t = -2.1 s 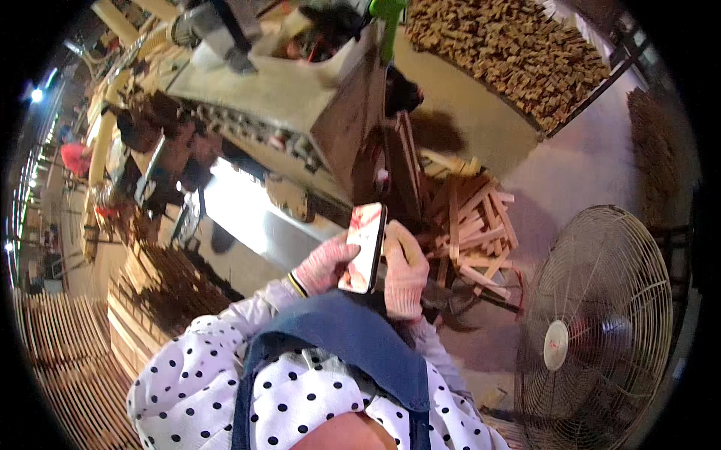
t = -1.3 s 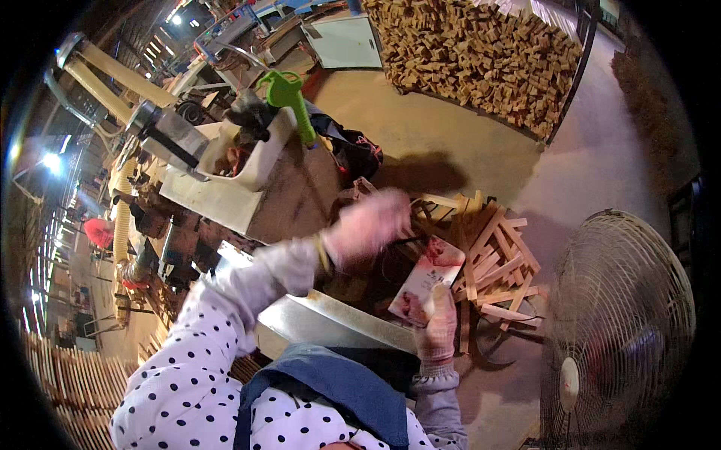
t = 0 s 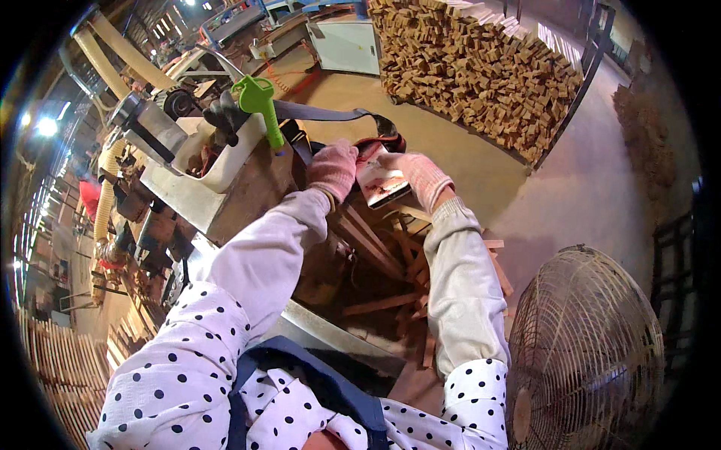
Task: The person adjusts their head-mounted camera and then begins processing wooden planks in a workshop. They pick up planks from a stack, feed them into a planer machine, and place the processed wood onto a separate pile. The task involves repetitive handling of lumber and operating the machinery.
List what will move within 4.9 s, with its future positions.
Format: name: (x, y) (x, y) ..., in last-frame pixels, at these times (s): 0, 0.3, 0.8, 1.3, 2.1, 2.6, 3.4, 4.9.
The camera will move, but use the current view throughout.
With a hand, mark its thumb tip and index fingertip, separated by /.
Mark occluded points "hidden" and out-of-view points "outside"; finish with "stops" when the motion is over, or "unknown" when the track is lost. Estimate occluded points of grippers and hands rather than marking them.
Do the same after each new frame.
smartphone: (381, 177) (381, 155) hidden hidden hidden hidden hidden hidden
black bag with orange trim: (381, 146) (376, 135) (385, 132) (359, 193) (332, 216) (338, 215) (359, 208) (380, 166)
left hand: (353, 146)/(344, 152) (365, 156)/(357, 158) (356, 159)/(359, 155) (328, 176)/(334, 166) (296, 210)/(310, 198) (303, 240)/(305, 214) (305, 207)/(327, 171) (300, 296)/(299, 275)
right hand: (386, 158)/(383, 166) (388, 137)/(396, 147) (395, 123)/(396, 140) (398, 168)/(397, 163) (367, 206)/(355, 194) (374, 197)/(383, 195) (401, 185)/(398, 175) (413, 150)/(410, 145)

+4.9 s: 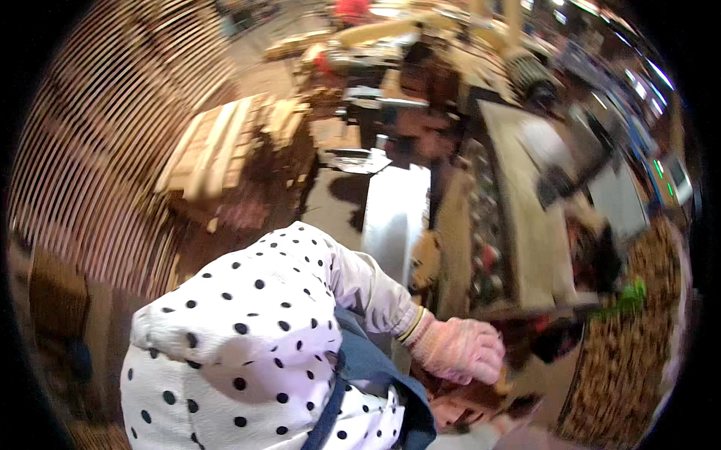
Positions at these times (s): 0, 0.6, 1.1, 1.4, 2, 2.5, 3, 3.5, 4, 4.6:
pale wooden planks: (229, 144) (207, 131) (211, 131) (262, 94) (381, 221) (370, 115) (381, 199) (382, 138) hidden hidden
pale wooden plank: hidden (225, 137) (225, 137) (225, 137) (225, 137) (225, 137) (223, 144) (186, 147) (282, 120) (409, 220)
narrow wooden plank: (180, 152) (180, 152) (180, 152) (180, 152) (180, 152) (180, 152) (180, 152) (179, 147) (284, 126) (406, 229)
left hand: (467, 383)/(488, 377) (209, 166)/(193, 152) (221, 152)/(213, 146) (290, 158)/(292, 140) (233, 116)/(243, 109) (302, 111)/(318, 100) (228, 158)/(213, 148) (184, 162)/(174, 154) (276, 136)/(283, 131) (311, 295)/(309, 292)
right hand: (575, 366)/(577, 358) (385, 310)/(390, 302) (269, 186)/(277, 177) (283, 181)/(310, 161) (373, 296)/(404, 291) (392, 213)/(414, 202) (407, 275)/(418, 262) (404, 188)/(421, 179) (268, 175)/(299, 155) (394, 263)/(414, 253)

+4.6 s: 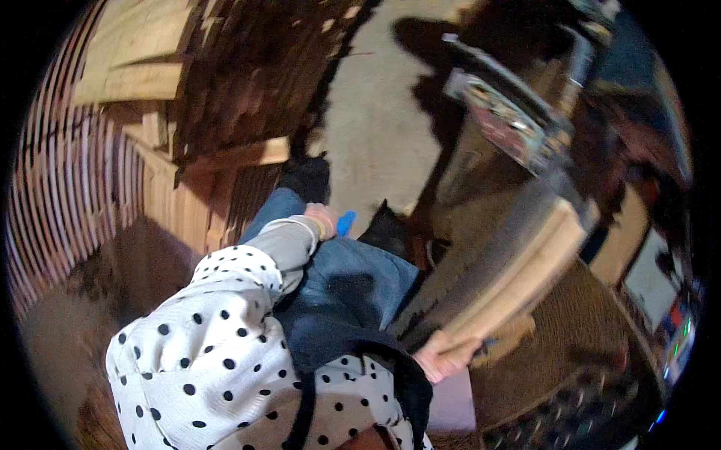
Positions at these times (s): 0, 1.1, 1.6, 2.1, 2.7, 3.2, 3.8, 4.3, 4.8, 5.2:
pale wooden plank: (524, 281) (497, 304) (575, 187) hidden hidden hidden hidden hidden hidden hidden
narrow wooden plank: (510, 271) (492, 302) (565, 182) hidden hidden hidden hidden hidden hidden hidden
pale wooden plank: hidden hidden hidden (199, 213) (199, 211) (195, 214) (176, 264) (499, 283) (568, 166) hidden
tan wooden planks: hidden hidden (134, 168) (134, 168) (134, 168) (134, 168) (134, 168) (147, 144) (158, 126) (160, 116)
left hand: (335, 231)/(333, 219) (336, 237)/(330, 235) (347, 193)/(344, 191) (251, 178)/(231, 152) (241, 186)/(233, 160) (217, 212)/(208, 195) (167, 204)/(134, 183) (125, 109)/(137, 98) (129, 137)/(133, 133) (140, 127)/(148, 121)
right hand: (467, 332)/(496, 336) (512, 347)/(532, 343) (545, 237)/(562, 225) (398, 124)/(411, 82) (301, 173)/(306, 142) (255, 208)/(239, 181) (344, 256)/(335, 225) (457, 326)/(481, 321) (559, 199)/(578, 182) (340, 133)/(340, 94)

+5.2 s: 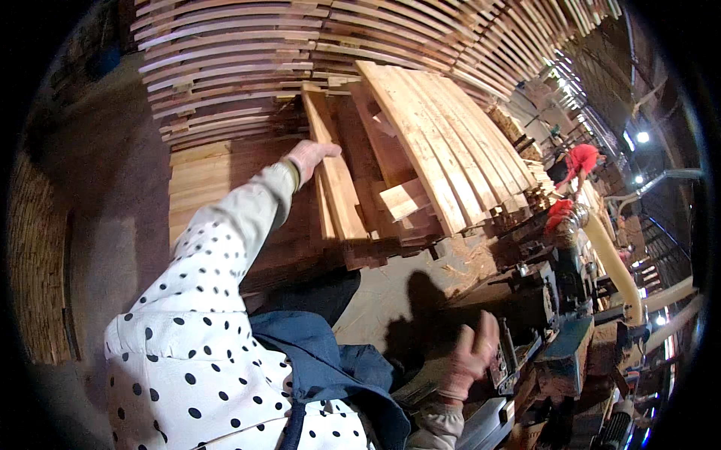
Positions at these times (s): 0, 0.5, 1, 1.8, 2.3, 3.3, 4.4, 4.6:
tan wooden planks: (333, 163) (461, 244) outside outside (487, 428) hidden hidden hidden
pale wooden planks: (415, 144) (415, 144) hidden hidden (419, 152) (514, 230) (547, 424) (491, 442)
pale wooden planks: hidden hidden hidden hidden (476, 126) (476, 126) (488, 163) (477, 157)
left hand: (340, 152)/(331, 153) (445, 316)/(453, 271) (586, 367)/(644, 316) (606, 349)/(638, 327) (382, 141)/(412, 137) (505, 309)/(513, 304) (513, 161)/(496, 149) (502, 158)/(489, 147)
right hand: (467, 335)/(484, 321) (402, 371)/(454, 353) outside outside (463, 445)/(474, 438) (460, 360)/(511, 341) (484, 439)/outside outside

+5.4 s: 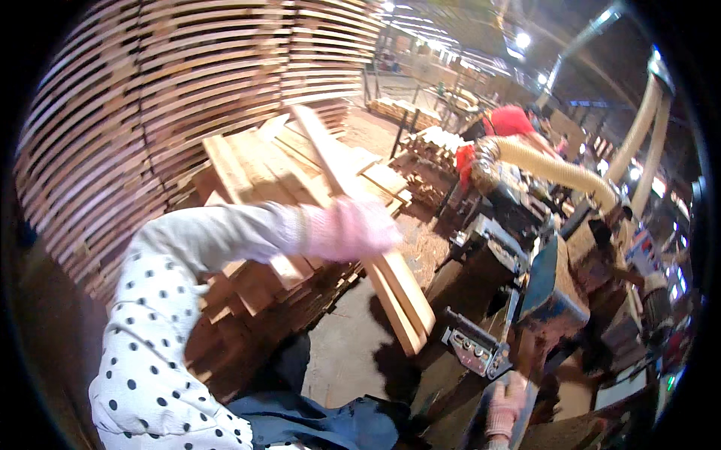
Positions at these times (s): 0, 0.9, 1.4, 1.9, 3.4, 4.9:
pale wooden planks: (363, 236) (544, 413) (539, 372) (507, 408) hidden hidden
pale wooden planks: (246, 197) (253, 215) (266, 198) (277, 204) (583, 349) (493, 409)
pale wooden plank: hidden (326, 182) (326, 182) (326, 182) (337, 170) (343, 156)
left hand: (377, 248)/(387, 243) (239, 213)/(259, 194) (250, 195)/(269, 174) (265, 200)/(288, 183) (309, 187)/(313, 163) (453, 247)/(442, 219)
right hand: (496, 389)/(512, 373) outside (489, 439)/(518, 428) outside (515, 416)/(546, 409) outside

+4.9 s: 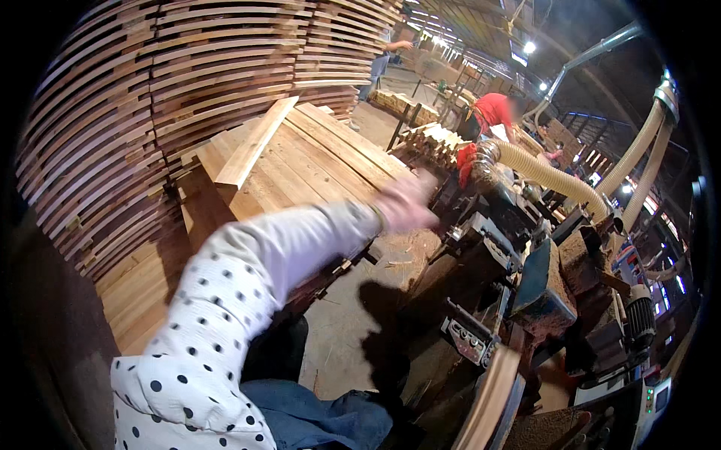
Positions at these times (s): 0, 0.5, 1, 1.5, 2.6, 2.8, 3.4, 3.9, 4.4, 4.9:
pale wooden planks: (489, 399) (578, 359) (506, 386) (500, 395) hidden hidden hidden hidden hidden hidden
pale wooden plank: (355, 143) (355, 143) (355, 143) (355, 143) (371, 156) (428, 198) (479, 435) hidden hidden hidden
pale wooden plank: (257, 141) (270, 127) (274, 125) (275, 131) (285, 138) (280, 138) (286, 140) (349, 121) (351, 117) (405, 172)
left hand: (464, 241)/(455, 214) (248, 170)/(251, 137) (253, 165)/(258, 145) (270, 152)/(254, 134) (284, 157)/(286, 160) (275, 154)/(278, 157) (280, 161)/(284, 166) (400, 152)/(405, 156) (364, 178)/(369, 161) (202, 197)/(197, 193)
right hand: outside (488, 375)/(518, 361) outside (481, 412)/(506, 397) (402, 198)/(423, 186) (441, 282)/(466, 263) outside (481, 308)/(498, 286) (370, 161)/(383, 149) (442, 268)/(462, 235)

